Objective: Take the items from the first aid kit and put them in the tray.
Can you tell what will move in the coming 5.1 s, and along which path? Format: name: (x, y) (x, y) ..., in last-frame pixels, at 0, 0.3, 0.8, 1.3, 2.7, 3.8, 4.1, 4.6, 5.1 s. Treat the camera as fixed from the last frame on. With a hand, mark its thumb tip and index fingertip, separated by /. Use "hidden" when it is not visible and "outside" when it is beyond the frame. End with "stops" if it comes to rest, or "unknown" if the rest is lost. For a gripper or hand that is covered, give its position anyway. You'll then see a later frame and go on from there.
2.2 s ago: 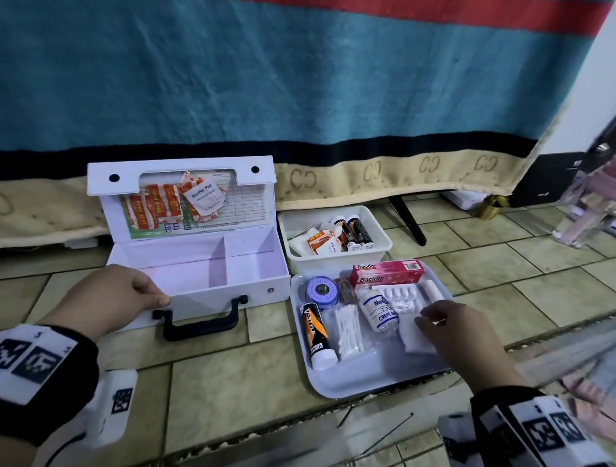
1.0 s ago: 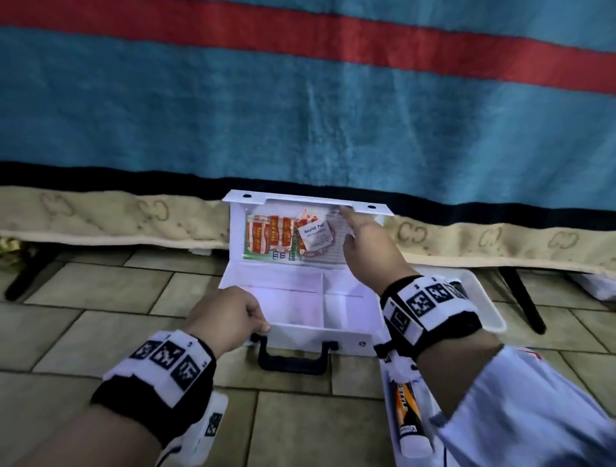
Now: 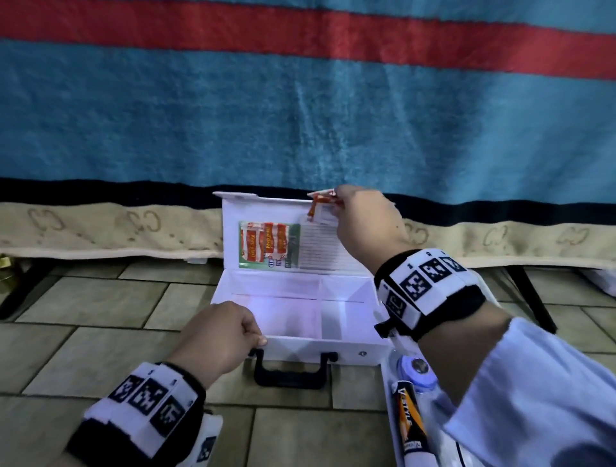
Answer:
white alcohol pad packet: (324, 195) (442, 247) (600, 397) outside outside stops
bunch of orange plasters: (318, 202) (424, 237) (560, 368) (508, 362) (496, 397) (512, 402) (527, 424) (520, 414) (581, 462)
left hand: (265, 334)/(255, 344) (353, 300)/(348, 295) (552, 386)/(572, 378) (512, 367)/(518, 364) (497, 396)/(512, 400) (511, 404)/(524, 407) (529, 421)/(544, 421) (519, 422)/(540, 414) (526, 439)/(553, 435)
right hand: (341, 210)/(336, 206) (447, 248)/(440, 258) (597, 401)/(608, 398) outside (554, 446)/(555, 450) outside (556, 451)/(562, 437) outside (587, 466)/outside

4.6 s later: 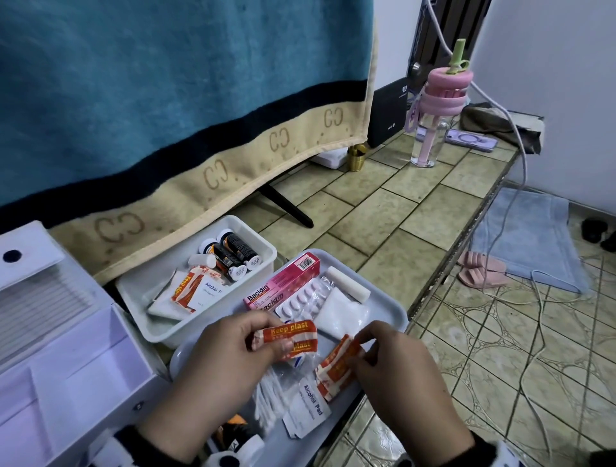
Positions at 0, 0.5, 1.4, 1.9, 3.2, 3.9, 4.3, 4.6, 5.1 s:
bunch of orange plasters: (288, 339) (338, 336) hidden hidden hidden (332, 370) stops
orange Keep Plast plasters: hidden hidden outside outside outside (311, 241) (361, 343) (342, 346) (342, 346)
orange Keep Plast plasters: hidden hidden outside outside outside (189, 290) (297, 321) (291, 325) (313, 332)
left hand: (294, 342)/(298, 326) (304, 351)/(313, 335) (72, 417)/(64, 414) outside outside (185, 277)/(178, 271) (294, 295)/(297, 297) (287, 304)/(299, 301) (306, 306)/(316, 286)
right hand: (349, 347)/(350, 336) (345, 330)/(350, 339) (151, 378)/(160, 385) outside outside (322, 236)/(323, 218) (362, 330)/(360, 322) (346, 322)/(332, 311) (344, 330)/(349, 338)

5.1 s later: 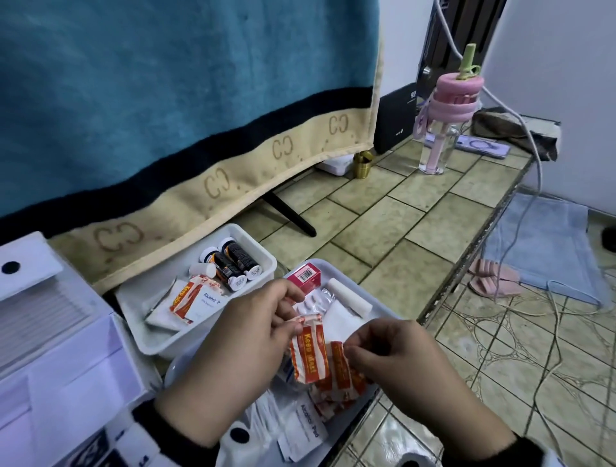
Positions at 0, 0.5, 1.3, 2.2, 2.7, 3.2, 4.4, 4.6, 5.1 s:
orange Keep Plast plasters: (309, 350) (330, 372) hidden hidden hidden hidden (331, 373) stops
green first aid guide booklet: outside outside outside outside outside (111, 270) (281, 324) (287, 307) (357, 235)
white lined paper sheet: (38, 323) (38, 323) (38, 323) outside outside (314, 132) (360, 265) (379, 277) (379, 277)
left hand: (302, 322)/(312, 303) (288, 323)/(288, 309) outside outside outside (67, 275)/(60, 286) (275, 337)/(267, 306) (281, 323)/(276, 307) (280, 280)/(267, 257)
right hand: (342, 349)/(347, 357) (343, 367)/(351, 382) (21, 377)/outside outside outside (349, 145)/(359, 151) (360, 273)/(363, 261) (352, 248)/(359, 230) (366, 231)/(364, 232)

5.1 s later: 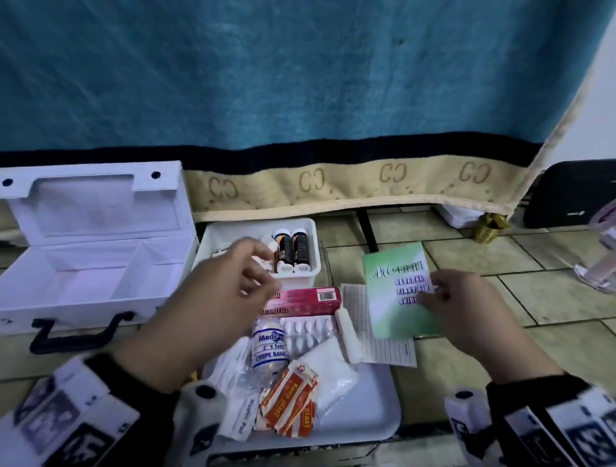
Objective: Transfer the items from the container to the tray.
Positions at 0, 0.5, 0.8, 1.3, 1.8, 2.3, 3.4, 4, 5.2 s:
green first aid guide booklet: (400, 291) (345, 325) stops
white alcohol pad packet: hidden (246, 267) (246, 267) (256, 233) (233, 424) (217, 431) (209, 429) (196, 417) (196, 417)
black tube with white cap: (301, 249) (301, 249) (301, 249) (301, 249) (301, 249) (301, 249) (301, 249) (301, 249) (267, 241)
left hand: (282, 281)/(281, 256) (178, 297)/(174, 280) (179, 291)/(165, 308) (182, 290)/(175, 303) (180, 290)/(176, 302) (182, 288)/(180, 297) (181, 289)/(171, 305) (181, 288)/(170, 305) (181, 287)/(183, 296)
right hand: (419, 294)/(417, 294) (346, 264)/(360, 255) (262, 255)/(252, 242) (275, 223)/(282, 232) (254, 407)/(270, 417) (246, 410)/(273, 415) (218, 431)/(229, 451) (216, 383)/(240, 406) (225, 270)/(234, 258)

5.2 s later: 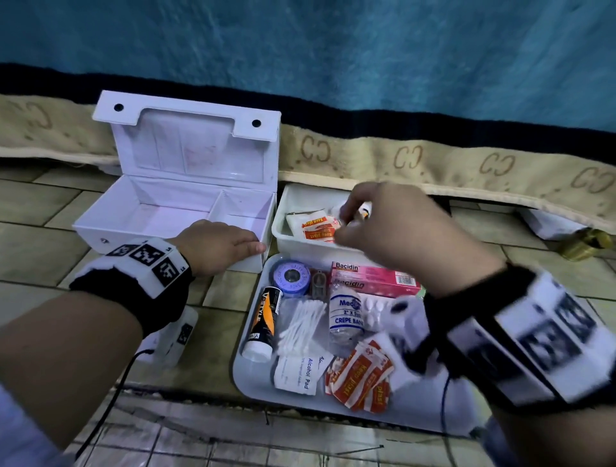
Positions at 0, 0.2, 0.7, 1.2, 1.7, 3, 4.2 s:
black tube with white cap: (364, 212) (304, 299) (320, 289) stops
black and orange tube with white cap: (360, 226) (360, 226) (335, 241) (312, 255) (291, 268) (296, 288) (296, 288)
orange Keep Plast plasters: (321, 231) (321, 231) (321, 231) (321, 231) (321, 231) (368, 234) (360, 363)
left hand: (264, 241)/(259, 251) (264, 242)/(258, 253) (263, 243)/(255, 254) (263, 242)/(254, 254) (264, 241)/(254, 254) (264, 241)/(252, 256) (265, 242)/(245, 259)
right hand: (332, 233)/(339, 223) (290, 302)/(291, 290) (354, 213)/(348, 212) (356, 227)/(362, 234) (294, 303)/(280, 300) (369, 234)/(375, 237) (369, 360)/(353, 340)

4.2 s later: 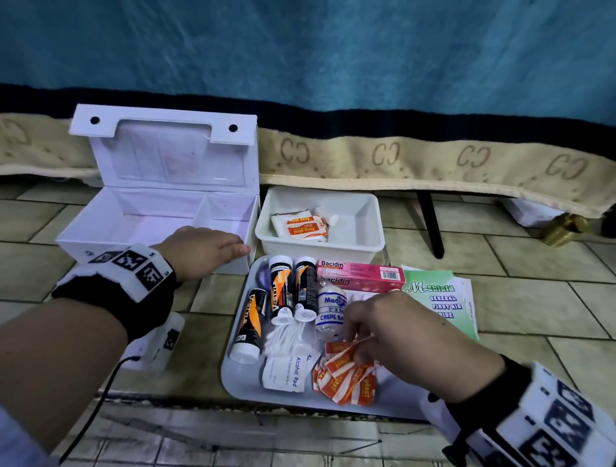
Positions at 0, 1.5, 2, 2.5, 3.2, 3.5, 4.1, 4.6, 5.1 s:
orange Keep Plast plasters: (304, 226) (303, 228) (321, 208) (374, 317) (364, 329) stops
orange Keep Plast plasters: hidden hidden (315, 236) (315, 236) (315, 236) (312, 231) (327, 367) stops
left hand: (249, 245)/(230, 263) (249, 245)/(244, 253) (249, 244)/(241, 261) (249, 245)/(232, 263) (248, 244)/(239, 262) (248, 243)/(243, 255) (249, 246)/(237, 264) (249, 244)/(241, 258) (249, 244)/(240, 256)
right hand: (354, 355)/(338, 335) (306, 229)/(309, 230) (330, 205)/(321, 206) (382, 316)/(383, 314) (316, 224)/(319, 229) (329, 229)/(322, 239) (335, 347)/(314, 342) (323, 229)/(327, 225) (303, 222)/(303, 219)

